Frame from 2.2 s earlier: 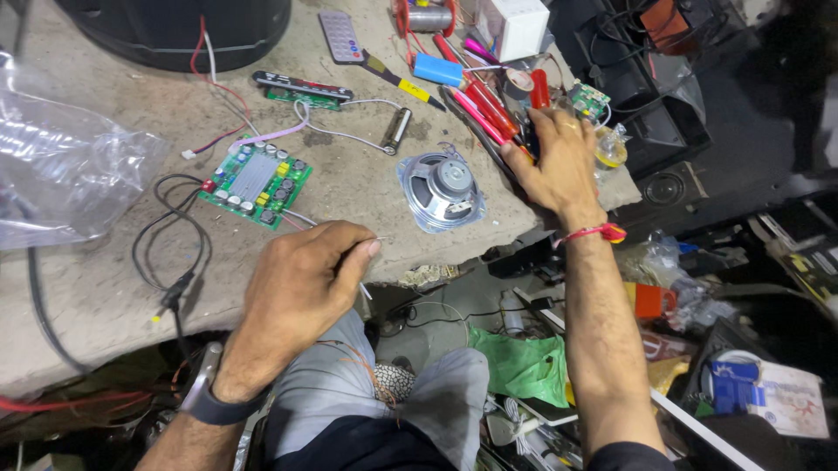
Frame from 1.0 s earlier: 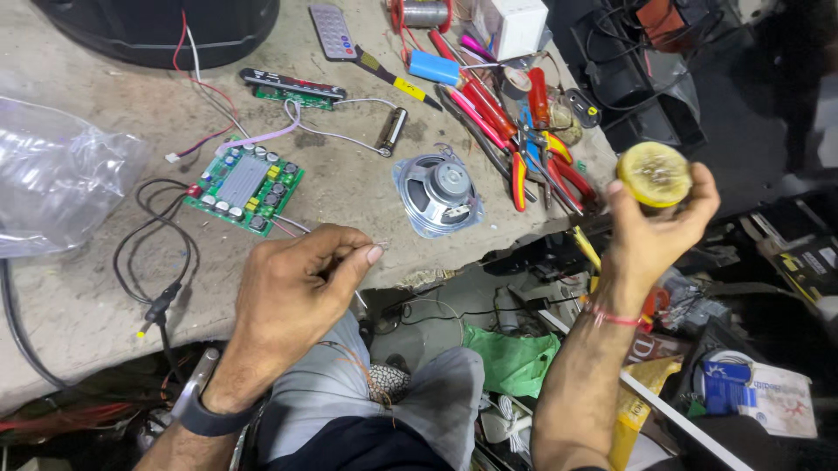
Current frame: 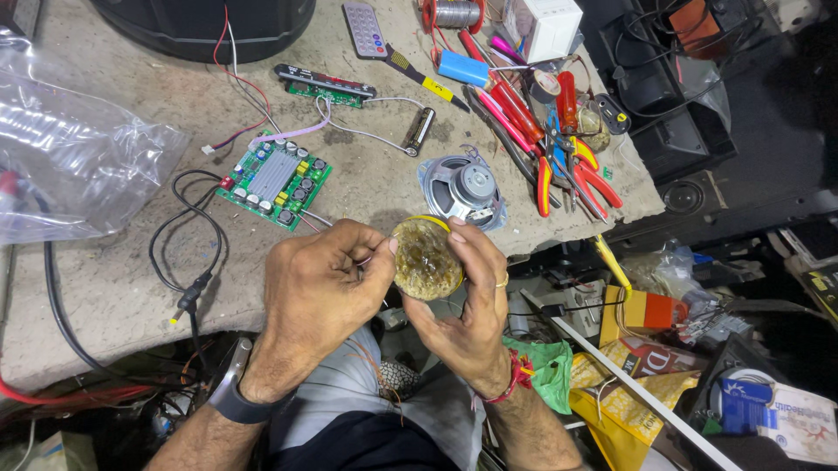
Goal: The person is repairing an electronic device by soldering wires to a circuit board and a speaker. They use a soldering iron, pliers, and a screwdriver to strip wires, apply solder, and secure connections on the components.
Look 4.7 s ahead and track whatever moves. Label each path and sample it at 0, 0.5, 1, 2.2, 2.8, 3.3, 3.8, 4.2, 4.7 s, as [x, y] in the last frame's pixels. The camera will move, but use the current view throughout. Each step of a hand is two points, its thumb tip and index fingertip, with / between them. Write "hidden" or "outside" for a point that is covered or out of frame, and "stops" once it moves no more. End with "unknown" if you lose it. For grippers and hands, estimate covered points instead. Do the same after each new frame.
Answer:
round yellow flux tin: [427, 258] [478, 235] [475, 250] [639, 173] [609, 157] stops
small silver speaker: [463, 190] [463, 190] [463, 190] [463, 190] [458, 189] [392, 188] [393, 203] stops
black AA battery: [419, 130] [419, 130] [419, 130] [419, 130] [419, 130] [419, 130] [407, 124] [409, 125] [404, 99]
left hand: [391, 245]/[378, 242] [387, 294]/[386, 265] [380, 282]/[390, 265] [400, 252]/[393, 241] [389, 256]/[387, 246] [379, 248]/[373, 234] [379, 253]/[374, 242] [382, 253]/[375, 241] [380, 246]/[375, 231]
right hand: [410, 284]/[454, 237] [445, 265]/[513, 219] [446, 279]/[516, 229] [605, 174]/[679, 172] [465, 198]/[476, 152] [382, 200]/[407, 159] [422, 130]/[404, 118] [419, 131]/[397, 118] [516, 218]/[532, 197]

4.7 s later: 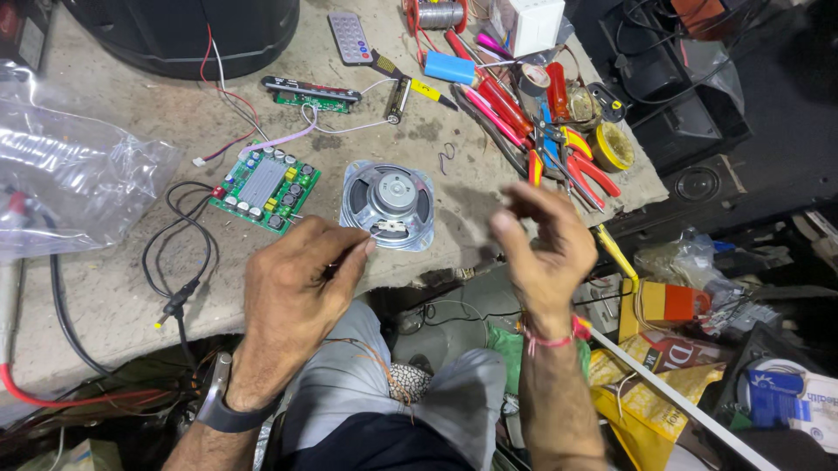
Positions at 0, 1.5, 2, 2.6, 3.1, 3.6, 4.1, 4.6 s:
yellow soldering iron: [614, 253] [547, 252] [505, 246] [493, 254] [500, 241] [485, 264] stops
right hand: [506, 217]/[521, 195] [570, 266]/[560, 247] [508, 258]/[508, 235] [500, 269]/[500, 237] [506, 258]/[502, 227] [493, 279]/[482, 244] [490, 279]/[481, 242] [486, 280]/[479, 248]

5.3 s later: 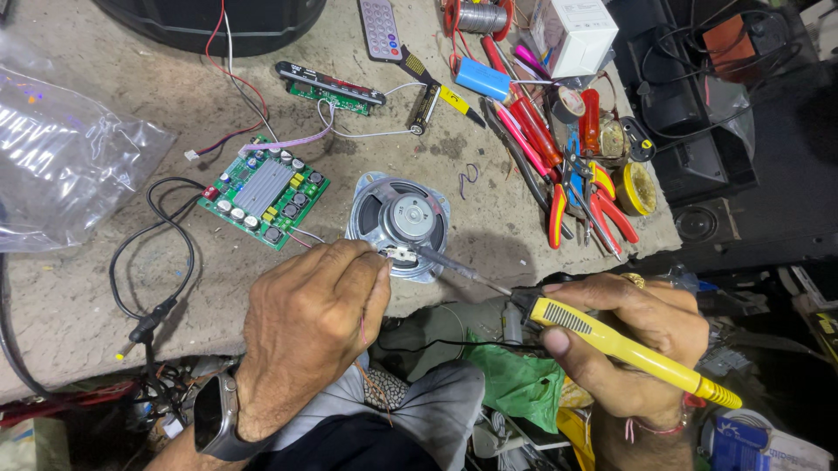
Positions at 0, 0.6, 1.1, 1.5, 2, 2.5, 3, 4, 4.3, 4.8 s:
yellow soldering iron: [568, 321] [551, 317] [545, 316] [538, 322] [531, 314] [532, 307] [574, 278] [606, 299] [608, 298] [612, 305]
right hand: [556, 331]/[561, 287] [535, 327]/[539, 291] [531, 325]/[533, 289] [526, 333]/[526, 294] [525, 328]/[517, 291] [524, 322]/[513, 284] [560, 300]/[558, 261] [597, 319]/[595, 273] [601, 317]/[599, 270] [604, 321]/[604, 278]

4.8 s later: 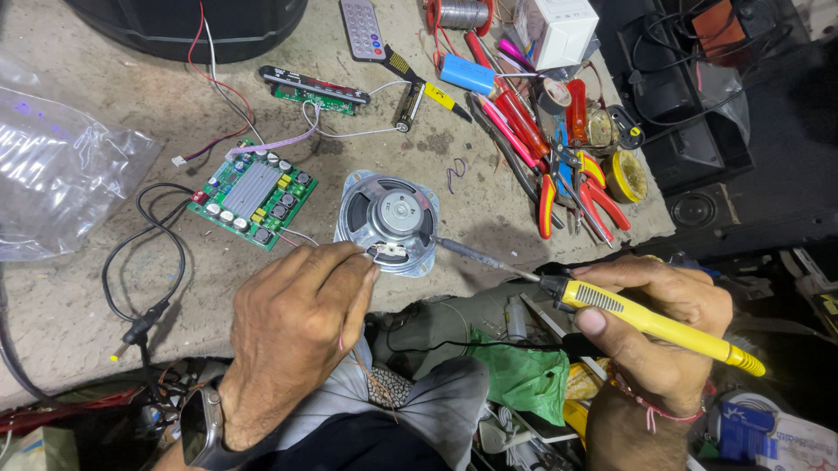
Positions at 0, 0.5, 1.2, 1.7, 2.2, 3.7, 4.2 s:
round yellow flux tin: [626, 175] [626, 175] [626, 175] [626, 175] [663, 180] [426, 270] [563, 221]
yellow soldering iron: [598, 300] [525, 256] [452, 228] [654, 235] [709, 200] [489, 256] [632, 234]
thin white and red wire pair: [305, 239] [304, 239] [313, 239] [325, 238] [317, 235] [296, 240] [308, 246]
left hand: [373, 277]/[362, 262] [371, 277]/[364, 267] [374, 280]/[367, 269] [376, 279]/[371, 267] [383, 266]/[378, 254] [379, 267]/[373, 254] [379, 271]/[367, 245]
right hand: [591, 315]/[590, 273] [521, 302]/[538, 247] [406, 269]/[450, 230] [605, 232]/[663, 219] [634, 179]/[731, 171] [401, 290]/[477, 263] [515, 233]/[632, 216]

